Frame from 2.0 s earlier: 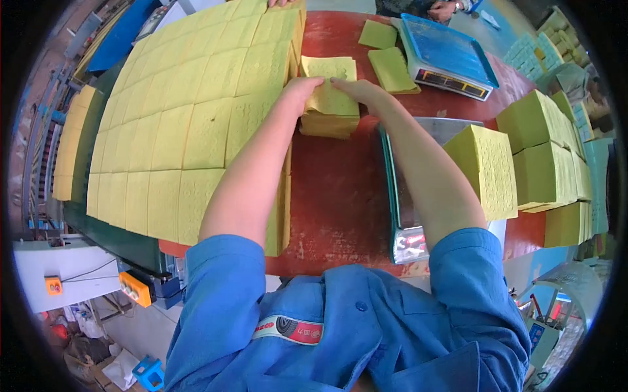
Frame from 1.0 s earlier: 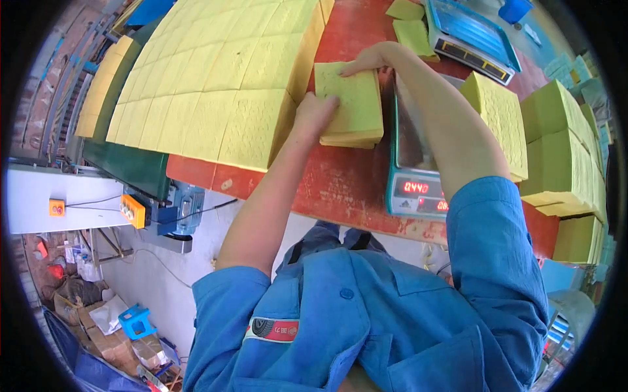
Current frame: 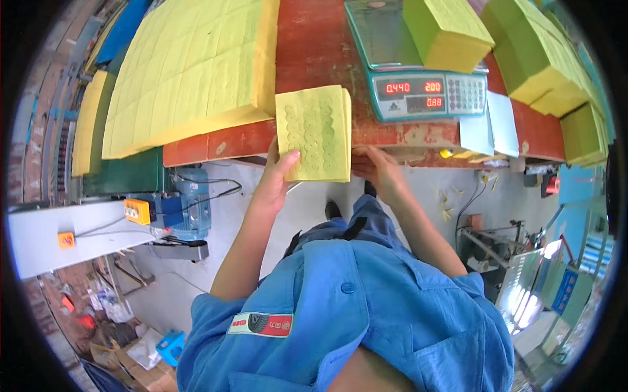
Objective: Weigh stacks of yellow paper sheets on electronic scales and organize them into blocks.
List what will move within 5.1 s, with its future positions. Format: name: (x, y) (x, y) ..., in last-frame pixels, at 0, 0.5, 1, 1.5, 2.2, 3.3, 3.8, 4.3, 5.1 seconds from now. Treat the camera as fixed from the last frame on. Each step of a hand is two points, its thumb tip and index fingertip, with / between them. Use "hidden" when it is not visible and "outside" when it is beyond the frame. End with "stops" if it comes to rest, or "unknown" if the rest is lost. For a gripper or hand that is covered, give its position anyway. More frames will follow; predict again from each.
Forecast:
yellow paper stack: (314, 134) (322, 112) (321, 115) (320, 90) (293, 95) (343, 148) (330, 139) (333, 163) (339, 162)
left hand: (297, 155)/(292, 135) (292, 138)/(298, 124) (286, 149)/(288, 121) (283, 117)/(281, 90) (298, 130)/(298, 107) (287, 138)/(319, 132) (293, 139)/(317, 128) (294, 148)/(323, 146) (340, 85)/(361, 106)
right hand: (370, 146)/(354, 153) (365, 112)/(352, 107) (362, 103)/(359, 98) (359, 97)/(354, 73) (307, 146)/(323, 93) (386, 145)/(369, 139) (400, 127)/(376, 118) (393, 174)/(399, 122) (400, 222)/(425, 226)

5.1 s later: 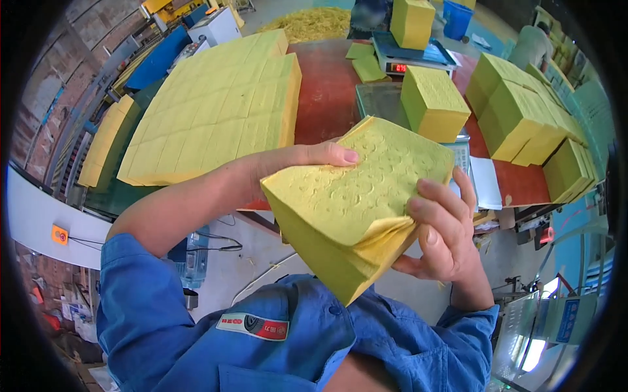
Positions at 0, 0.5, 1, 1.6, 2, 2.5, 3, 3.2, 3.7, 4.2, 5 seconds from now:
yellow paper stack: (355, 201) (470, 111) (442, 118) (447, 63) (450, 72) (449, 74) (441, 70) (428, 69) (416, 70) (420, 71) (442, 71)
yellow paper stack: (434, 102) (434, 102) (434, 102) (434, 102) (434, 102) (434, 102) (434, 102) (434, 102) (428, 122) (421, 130) (437, 137)
left hand: (361, 149)/(369, 169) (332, 93)/(359, 92) (377, 79)/(406, 100) (422, 31)/(417, 48) (431, 43)/(418, 57) (426, 53)/(416, 62) (419, 52)/(411, 62) (401, 56)/(402, 65) (374, 51)/(378, 55) (399, 71)/(397, 72) (402, 102)/(394, 91)
right hand: (397, 246)/(414, 229) (513, 142)/(514, 100) (479, 114)/(455, 114) (454, 45)/(438, 55) (458, 50)/(444, 65) (457, 56)/(445, 75) (465, 62)/(444, 74) (468, 87)/(452, 84) (450, 95)/(441, 86) (457, 91)/(442, 86) (482, 101)/(472, 96)

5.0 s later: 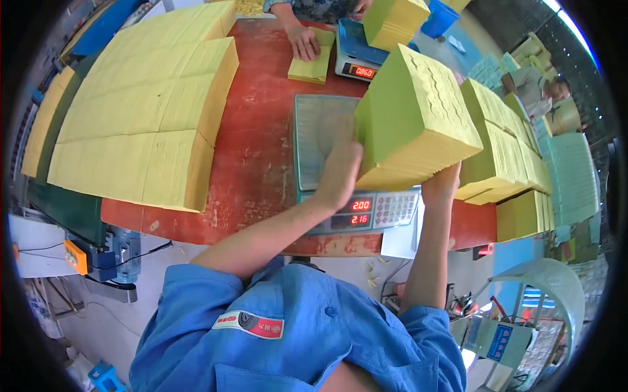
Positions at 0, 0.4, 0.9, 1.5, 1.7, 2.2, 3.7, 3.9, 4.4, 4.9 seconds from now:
yellow paper stack: (388, 176) (397, 178) (384, 168) (366, 162) stops
thin bunch of yellow sheets: hidden hidden (341, 84) hidden hidden hidden (309, 65) stops
left hand: (351, 142)/(346, 116) (384, 166)/(371, 128) (373, 167)/(365, 134) (270, 274)/(247, 261) (278, 278)/(253, 265) (292, 274)/(276, 262) (306, 85)/(309, 77) (307, 83)/(307, 78) stops
right hand: (456, 148)/(444, 134) (451, 156)/(438, 139) (442, 146)/(418, 132) (442, 249)/(433, 241) (441, 255)/(434, 247) (435, 260)/(428, 254) (258, 230)/(252, 220) (260, 227)/(254, 217) (259, 235)/(253, 225) (258, 246)/(252, 236)

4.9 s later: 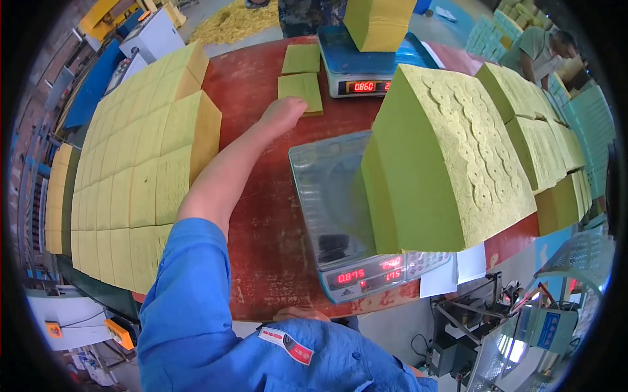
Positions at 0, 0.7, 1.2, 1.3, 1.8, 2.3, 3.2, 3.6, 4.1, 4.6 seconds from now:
yellow paper stack: (451, 157) (451, 157) (451, 157) (451, 157) (451, 157) (451, 157) (451, 157) (451, 157) (451, 157) (400, 161)
yellow paper stack: (381, 204) (381, 204) (381, 204) (381, 204) (381, 204) (381, 204) (381, 204) (381, 204) (381, 204) (351, 216)
thin bunch of yellow sheets: (299, 91) (276, 275) (298, 311) (313, 285) (426, 82) (422, 94) hidden hidden (417, 108) (387, 107)
left hand: (297, 112)/(298, 113) (269, 312)/(268, 305) (283, 348)/(284, 327) (283, 335)/(286, 313) (406, 93)/(399, 106) (413, 113)/(401, 133) (266, 300)/(271, 309) (275, 312)/(280, 321) (264, 285)/(271, 283) (422, 120)/(395, 131)
right hand: (288, 309)/(280, 301) (315, 294)/(293, 301) (350, 335)/(346, 324) (393, 327)/(389, 313) (499, 115)/(485, 83) (482, 124)/(472, 91) (464, 275)/(458, 272) (445, 280)/(439, 278) (459, 255)/(451, 254) (414, 114)/(378, 123)

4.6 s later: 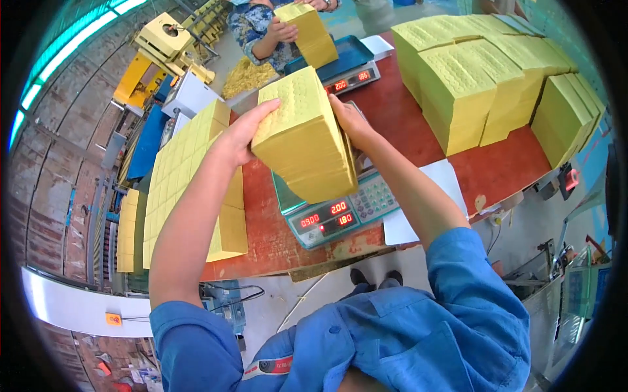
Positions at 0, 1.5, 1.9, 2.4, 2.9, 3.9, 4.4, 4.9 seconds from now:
yellow paper stack: (298, 125) (490, 175) (489, 177) (494, 164) (484, 161) (534, 137) (562, 135) (562, 123)
yellow paper stack: (324, 181) (527, 167) (527, 169) (540, 163) (532, 161) (544, 178) (553, 179) (532, 147)
thin bunch of yellow sheets: (290, 100) hidden hidden hidden hidden (530, 130) (564, 128) (565, 119)
left hand: (278, 100)/(291, 111) (468, 184)/(455, 169) (464, 173)/(464, 174) (492, 203)/(486, 183) (489, 197)/(485, 186) (558, 154)/(547, 128) (559, 174)/(568, 129) (558, 161)/(571, 127)
right hand: (330, 95)/(320, 111) (539, 163)/(535, 165) (552, 156)/(542, 164) (554, 173)/(546, 161) (542, 176)/(536, 167) (558, 167)/(546, 162) (558, 185)/(559, 184) (543, 186)/(538, 189)

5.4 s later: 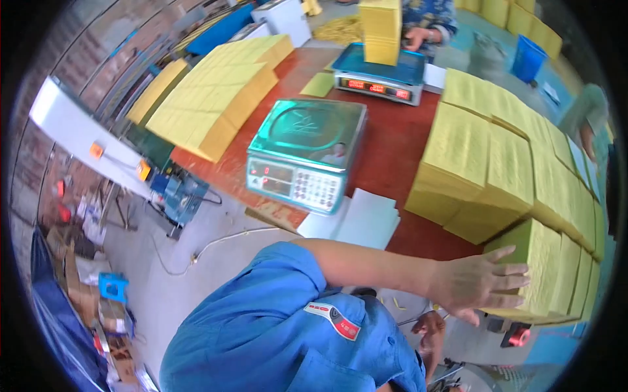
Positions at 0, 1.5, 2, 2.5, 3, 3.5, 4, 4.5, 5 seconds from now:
yellow paper stack: (525, 267) (509, 258) stops
yellow paper stack: (208, 132) (198, 176) (263, 112) (291, 118) stops
yellow paper stack: (234, 101) (234, 101) (234, 101) (234, 101) (232, 115) (232, 147) (219, 166) (205, 183) (208, 185)
left hand: (472, 322)/(518, 299) (199, 192)/(198, 168) (246, 121)/(265, 111) (232, 162)/(251, 171) (238, 101)/(228, 91) (228, 161)/(238, 132) (193, 185)/(206, 189) (181, 194)/(204, 193) (194, 191)/(207, 190)
right hand: (429, 313)/(422, 322) (208, 209)/(212, 197) (253, 121)/(254, 105) (291, 125)/(289, 106) (214, 170)/(211, 157) (208, 163)/(212, 148) (217, 167)/(231, 158) (208, 191)/(221, 177) (206, 193)/(222, 177)

